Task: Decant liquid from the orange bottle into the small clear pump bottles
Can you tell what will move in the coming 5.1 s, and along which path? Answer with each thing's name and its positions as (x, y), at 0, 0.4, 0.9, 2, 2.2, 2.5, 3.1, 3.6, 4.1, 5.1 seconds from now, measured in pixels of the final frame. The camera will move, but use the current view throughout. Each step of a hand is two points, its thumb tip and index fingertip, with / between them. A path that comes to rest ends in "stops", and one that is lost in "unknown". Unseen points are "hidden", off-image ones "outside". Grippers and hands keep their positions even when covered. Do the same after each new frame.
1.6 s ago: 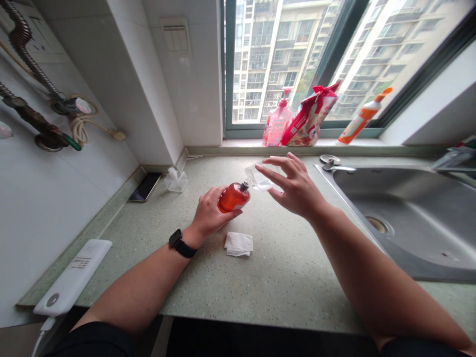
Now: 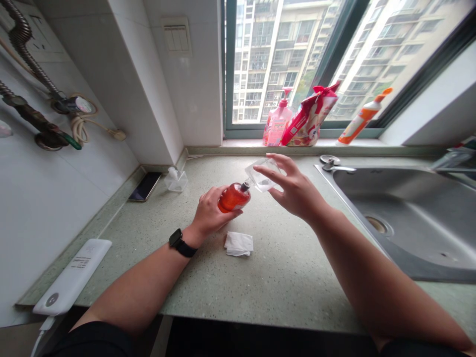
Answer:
clear square bottle: (261, 176) (261, 176) (261, 175) (256, 173) (255, 174) (253, 174) (249, 174) (245, 174) (242, 175) (239, 176)
right hand: (273, 185)/(253, 169) (264, 191)/(252, 168) (261, 191)/(250, 168) (260, 190)/(256, 158) (260, 190)/(254, 157) (258, 189)/(252, 157) (254, 190)/(246, 159) (254, 191)/(244, 160) (253, 192)/(239, 163) (250, 193)/(233, 165)

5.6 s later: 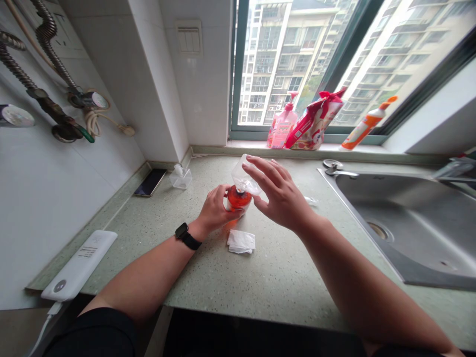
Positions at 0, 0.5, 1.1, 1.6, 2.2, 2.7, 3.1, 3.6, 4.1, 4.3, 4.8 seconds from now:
clear square bottle: (245, 175) (247, 174) (245, 174) (244, 174) (244, 173) (243, 173) (241, 171) (238, 172) (235, 173) stops

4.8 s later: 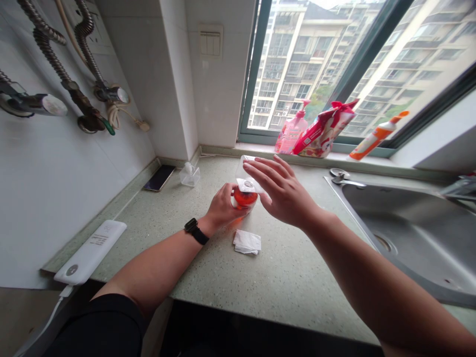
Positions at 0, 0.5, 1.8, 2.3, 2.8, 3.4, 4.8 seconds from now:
orange bottle: (245, 198) (245, 198) (246, 199) (246, 198) (242, 195) (229, 186) (232, 184)
clear square bottle: (248, 175) (248, 175) (254, 173) (261, 173) (279, 180) (274, 198) (258, 205)
left hand: (250, 209)/(239, 193) (250, 207)/(240, 192) (251, 211)/(243, 192) (251, 209)/(245, 190) (246, 207)/(240, 186) (234, 193)/(224, 175) (258, 215)/(248, 198)
right hand: (263, 189)/(245, 165) (263, 190)/(244, 169) (266, 187)/(253, 157) (264, 188)/(260, 158) (281, 189)/(286, 176) (282, 198)/(276, 193) (310, 212)/(310, 203)

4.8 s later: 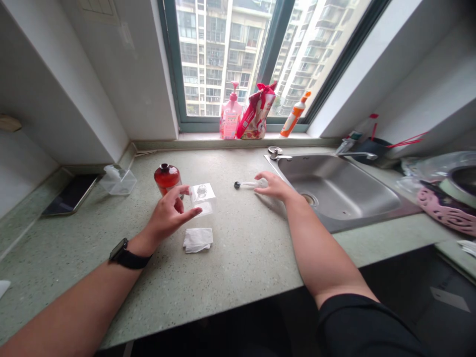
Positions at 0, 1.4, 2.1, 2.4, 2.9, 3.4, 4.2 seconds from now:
clear square bottle: (202, 198) (193, 212) (213, 220) (212, 223) (208, 206) (207, 205) (212, 226)
white pump head: (258, 183) (229, 196) (219, 199) (217, 199) (210, 188) (209, 189) (219, 206)
left hand: (202, 209)/(192, 193) (210, 222)/(202, 193) (209, 222)/(208, 205) (209, 221)/(209, 206) (204, 214)/(197, 193) (203, 212)/(197, 192) (209, 232)/(208, 208)
right hand: (255, 190)/(254, 182) (224, 207)/(225, 197) (219, 206)/(210, 203) (219, 207)/(208, 202) (224, 190)/(216, 187) (224, 193)/(216, 188) (216, 220)/(211, 209)

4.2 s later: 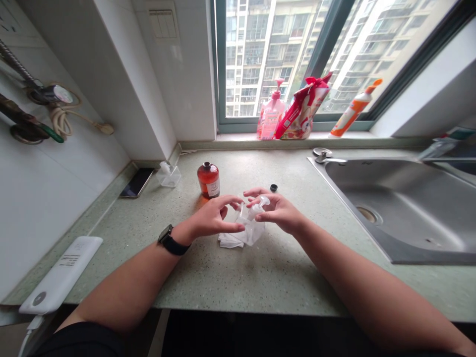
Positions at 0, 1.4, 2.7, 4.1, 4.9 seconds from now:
orange bottle: (209, 180) (209, 180) (209, 182) (233, 204) (231, 199)
clear square bottle: (248, 225) (155, 188) (159, 188) stops
white pump head: (258, 206) (154, 176) stops
black bottle cap: (274, 187) (274, 187) (272, 186) (245, 196) (239, 195)
left hand: (245, 231)/(245, 208) (170, 193)/(147, 193) (217, 186)/(205, 172) (242, 219)/(236, 193) (238, 215)/(231, 189)
right hand: (253, 220)/(248, 209) (239, 230)/(234, 226) (271, 189)/(269, 187) (248, 201)/(249, 197) (255, 198)/(250, 191)

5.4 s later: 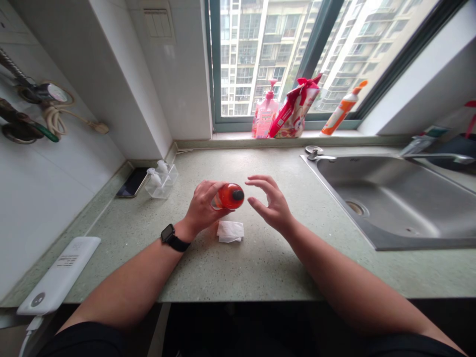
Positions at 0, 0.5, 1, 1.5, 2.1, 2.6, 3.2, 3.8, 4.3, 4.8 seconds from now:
orange bottle: (229, 197) (230, 201) (228, 198) (192, 173) (190, 172) (180, 168) (185, 170) (187, 173) stops
black bottle cap: (237, 195) (244, 201) (242, 196) (190, 159) (187, 157) (177, 154) (184, 157) stops
folded white tissue: (231, 231) (231, 231) (231, 231) (229, 234) (239, 189) (223, 169) (209, 221) (239, 202) (234, 210) (231, 205)
left hand: (235, 209)/(229, 186) (236, 211)/(233, 188) (234, 206)/(228, 185) (205, 180)/(186, 164) (204, 178)/(184, 162) (196, 174)/(175, 159) (198, 176)/(178, 161) (196, 176)/(179, 166) (235, 202)/(229, 205) (229, 195)/(222, 198)
right hand: (247, 199)/(244, 189) (242, 207)/(238, 195) (240, 201)/(239, 190) (231, 229)/(230, 229) (240, 189)/(238, 191) (226, 175)/(222, 170) (216, 217)/(212, 220) (238, 197)/(240, 198) (233, 210)/(232, 202) (234, 210)/(232, 198)

